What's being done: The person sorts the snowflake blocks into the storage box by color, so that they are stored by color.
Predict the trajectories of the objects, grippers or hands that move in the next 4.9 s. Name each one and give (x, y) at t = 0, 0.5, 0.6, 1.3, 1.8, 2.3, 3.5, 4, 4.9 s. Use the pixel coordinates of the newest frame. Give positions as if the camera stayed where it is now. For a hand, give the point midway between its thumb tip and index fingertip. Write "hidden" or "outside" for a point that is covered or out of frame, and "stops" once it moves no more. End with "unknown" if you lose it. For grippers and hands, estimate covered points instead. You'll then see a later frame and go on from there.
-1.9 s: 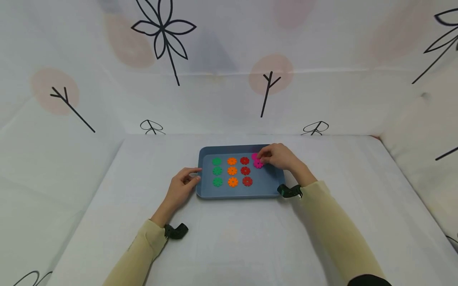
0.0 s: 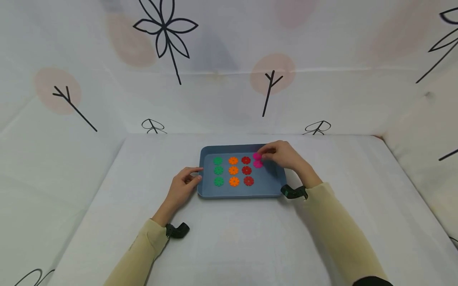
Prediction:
pink snowflake block: hidden (317, 189) (317, 189) (317, 189) (317, 189) (317, 189) (323, 186) (314, 177) (284, 162)
right hand: (267, 155) (285, 152) (289, 153) (320, 181) (321, 189) (323, 190) (330, 183) (324, 175) (293, 162)

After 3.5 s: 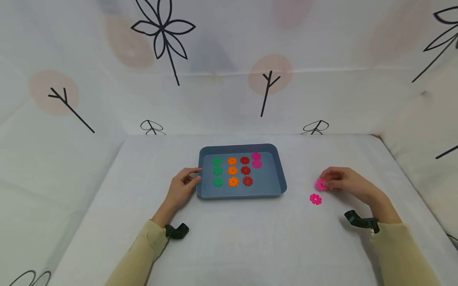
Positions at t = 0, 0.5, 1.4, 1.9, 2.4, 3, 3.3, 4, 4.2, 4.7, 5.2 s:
pink snowflake block: (321, 185) (313, 176) (283, 161) (264, 163) (259, 165) (259, 170) (259, 171) stops
right hand: (329, 183) (323, 175) (292, 161) (273, 162) (267, 164) (267, 167) (267, 168) (267, 169) (266, 169) (270, 163) (293, 168)

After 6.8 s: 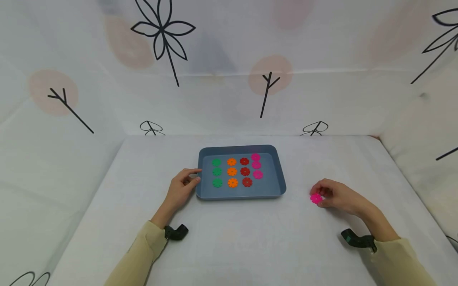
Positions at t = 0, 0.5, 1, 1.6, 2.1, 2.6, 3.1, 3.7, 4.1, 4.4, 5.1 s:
pink snowflake block: (316, 199) (317, 197) (312, 191) (300, 177) (284, 169) (265, 166) (256, 169) (258, 177) (258, 181) (261, 183) (261, 186)
right hand: (322, 200) (325, 196) (322, 188) (311, 175) (294, 167) (273, 163) (262, 165) (264, 173) (265, 176) (266, 178) (263, 174)

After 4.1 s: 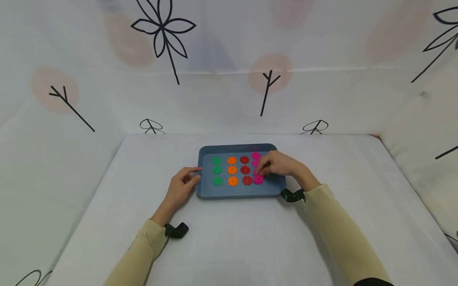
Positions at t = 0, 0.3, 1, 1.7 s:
right hand: (265, 175) (265, 176) (263, 173) (268, 156)

